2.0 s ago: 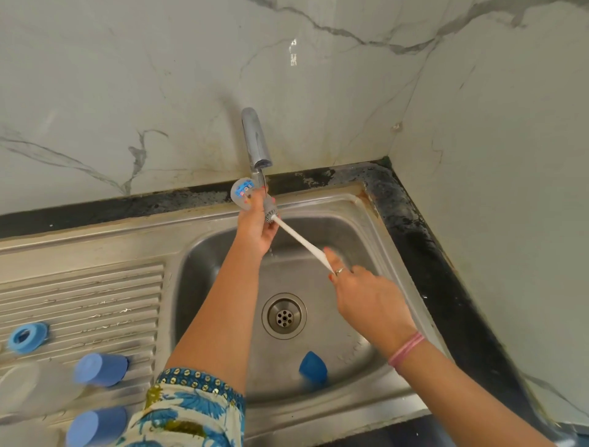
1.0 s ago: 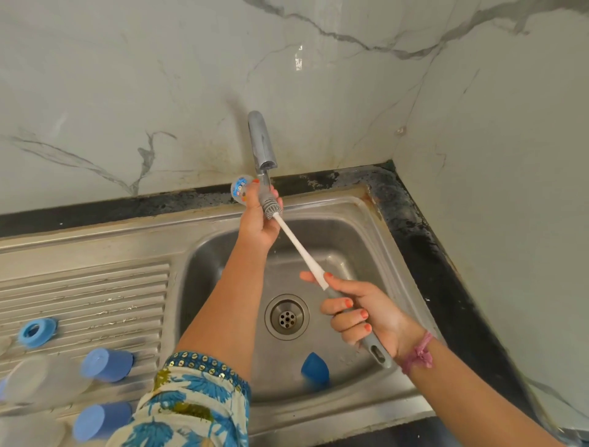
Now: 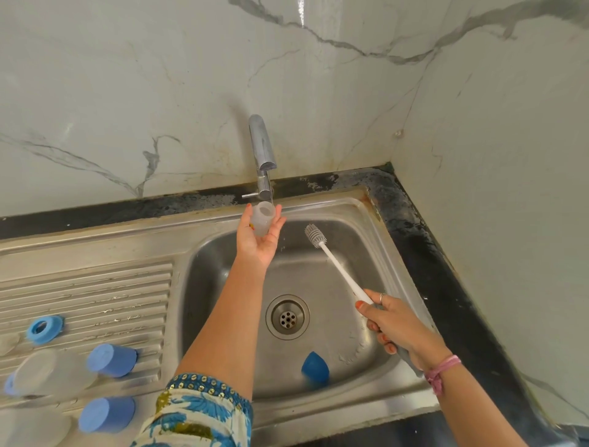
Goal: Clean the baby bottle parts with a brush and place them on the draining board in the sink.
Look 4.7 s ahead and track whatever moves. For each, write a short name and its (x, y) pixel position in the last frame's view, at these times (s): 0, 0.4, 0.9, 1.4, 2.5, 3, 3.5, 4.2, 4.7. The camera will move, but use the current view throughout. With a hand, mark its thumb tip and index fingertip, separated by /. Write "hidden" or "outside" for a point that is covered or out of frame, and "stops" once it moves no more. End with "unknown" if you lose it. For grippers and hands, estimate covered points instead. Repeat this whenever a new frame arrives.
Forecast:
white and grey bottle brush: (359, 292) (358, 293) (358, 296) (361, 300) (327, 307) (260, 320) (235, 330) (239, 332) (278, 330)
small clear baby bottle with cartoon print: (262, 218) (272, 212) (268, 213) (276, 210) (234, 266) (62, 296) (58, 317) (59, 315) (71, 311)
left hand: (256, 203)/(260, 212) (268, 199)/(285, 209) (263, 200)/(269, 204) (291, 225)/(264, 190) (240, 285)/(225, 240) (66, 308)/(59, 277) (74, 326)/(74, 292) (91, 304)/(71, 275) (127, 268)/(103, 250)
right hand: (358, 303)/(356, 289) (357, 303)/(355, 287) (357, 305)/(355, 292) (361, 310)/(357, 296) (326, 322)/(329, 319) (251, 334)/(252, 330) (226, 342)/(229, 344) (230, 348)/(238, 345) (268, 340)/(270, 330)

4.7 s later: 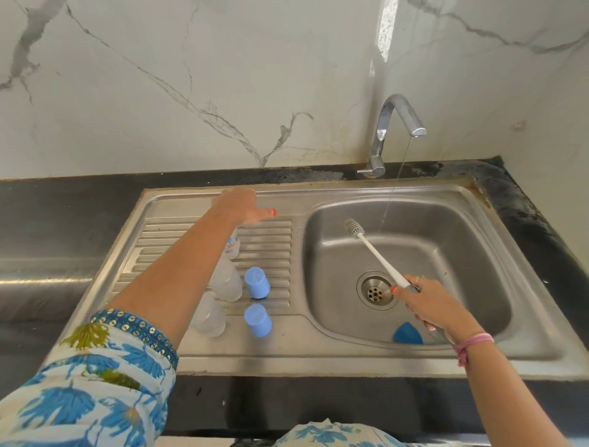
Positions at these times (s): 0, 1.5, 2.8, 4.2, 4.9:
white and grey bottle brush: (400, 280) (465, 253) (462, 211) (455, 228) (457, 218)
dark blue dome cap: (407, 335) (381, 229) (388, 175) (386, 186) (383, 187)
left hand: (275, 211)/(251, 197) (401, 239)/(372, 222) (392, 167)/(389, 170) (386, 171)/(392, 181) (379, 174)/(382, 181)
right hand: (391, 287)/(391, 280) (472, 257)/(460, 251) (473, 219)/(467, 197) (460, 230)/(447, 216) (468, 226)/(456, 202)

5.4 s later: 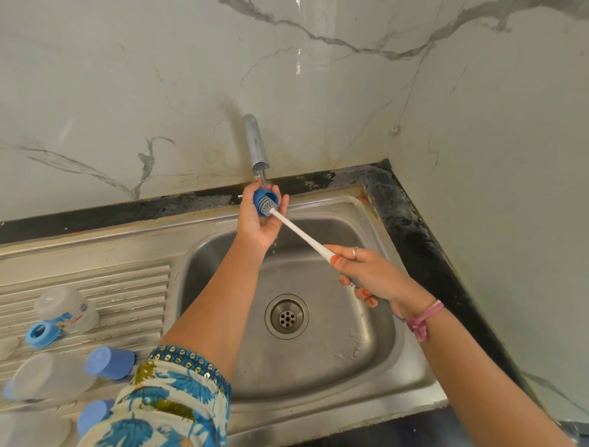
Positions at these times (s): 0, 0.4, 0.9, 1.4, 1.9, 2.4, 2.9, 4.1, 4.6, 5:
white and grey bottle brush: (326, 253) (339, 259) (332, 249) (344, 248) (353, 255) (365, 258) (367, 263) (361, 270) (356, 272) (353, 273)
dark blue dome cap: (266, 201) (276, 217) (264, 204) (270, 208) (281, 211) (269, 209) (266, 211) (268, 205) (272, 218) (262, 215)
left hand: (266, 182)/(270, 188) (270, 194)/(275, 207) (264, 184)/(267, 195) (269, 186)/(274, 198) (282, 192)/(283, 202) (281, 204)/(275, 199) (282, 222)/(267, 197) (260, 207)/(280, 211) (277, 215)/(265, 208) (275, 222)/(254, 203)
right hand: (332, 257)/(321, 244) (347, 262)/(333, 238) (338, 253)/(327, 229) (348, 254)/(338, 233) (362, 260)/(351, 239) (372, 265)/(360, 246) (370, 270)/(364, 252) (365, 278)/(360, 261) (358, 278)/(354, 261) (356, 281)/(351, 262)

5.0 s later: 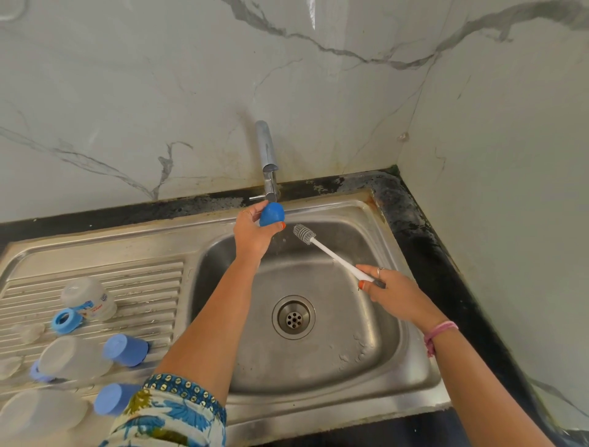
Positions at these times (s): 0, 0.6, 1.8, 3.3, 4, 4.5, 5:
white and grey bottle brush: (358, 274) (343, 267) (266, 315) (343, 266) (351, 275) (348, 285) (367, 280)
dark blue dome cap: (271, 216) (259, 252) (148, 301) (138, 304) stops
left hand: (284, 223)/(264, 204) (268, 264)/(250, 240) (145, 306)/(125, 292) (235, 225)/(236, 225) (217, 235)/(220, 242) (231, 222)/(234, 221) (253, 195)/(250, 199)
right hand: (361, 281)/(357, 264) (344, 270)/(337, 251) (281, 313)/(276, 299) (347, 273)/(344, 256) (354, 280)/(351, 262) (353, 291)/(350, 273) (381, 290)/(373, 265)

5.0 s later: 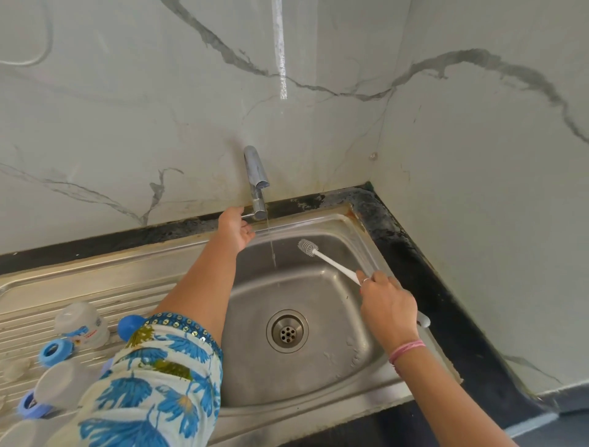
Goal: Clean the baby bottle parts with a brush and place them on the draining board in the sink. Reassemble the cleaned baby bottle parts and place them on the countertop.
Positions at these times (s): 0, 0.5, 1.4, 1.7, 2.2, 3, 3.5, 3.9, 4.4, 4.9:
white and grey bottle brush: (356, 278) (358, 276) (368, 276) (385, 281) (440, 274) (439, 284) (439, 278) (441, 304) hidden hidden
chrome faucet lever: (248, 216) (247, 216) (257, 215) (258, 209) stops
left hand: (244, 213)/(240, 218) (233, 206)/(236, 211) (253, 216)/(248, 216) (279, 240)/(253, 239) (309, 283)/(296, 274) (319, 296)/(316, 290) (305, 308)/(302, 295) (255, 365)/(248, 344) outside outside
right hand: (369, 289)/(359, 268) (366, 281)/(361, 266) (384, 284)/(371, 267) (390, 287)/(385, 274) (444, 294)/(443, 273) (438, 300)/(439, 288) (423, 287)/(433, 271) (321, 330)/(329, 313) (168, 439)/(180, 403) (74, 416)/(75, 396)

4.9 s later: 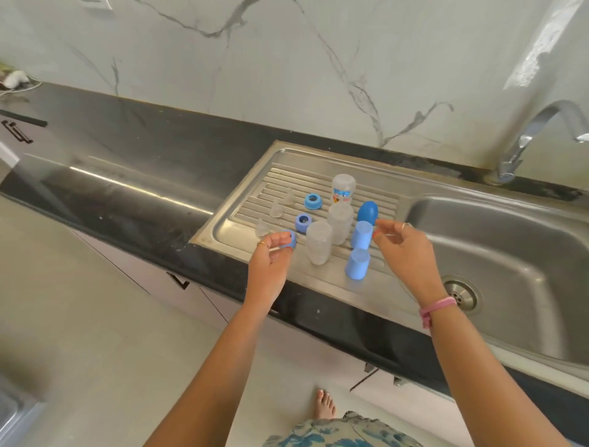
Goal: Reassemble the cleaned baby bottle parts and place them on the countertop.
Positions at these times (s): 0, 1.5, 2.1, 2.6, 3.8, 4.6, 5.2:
clear silicone nipple: (263, 228) (260, 208) (289, 182) (291, 177) (282, 163) (270, 154) (269, 156)
periwinkle blue collar ring: (289, 240) (289, 240) (288, 239) (282, 199) (284, 163) (282, 159) (278, 161)
left hand: (289, 247)/(290, 235) (242, 220)/(248, 203) (290, 243)/(290, 223) (283, 194)/(285, 195) (272, 171)/(282, 169) (269, 153)/(277, 150) (266, 151)/(272, 150)
right hand: (378, 232)/(374, 222) (262, 208)/(268, 205) (293, 172)/(295, 181) (293, 180)/(295, 178) (272, 172)/(286, 160) (265, 164)/(285, 143) (259, 163)/(279, 143)

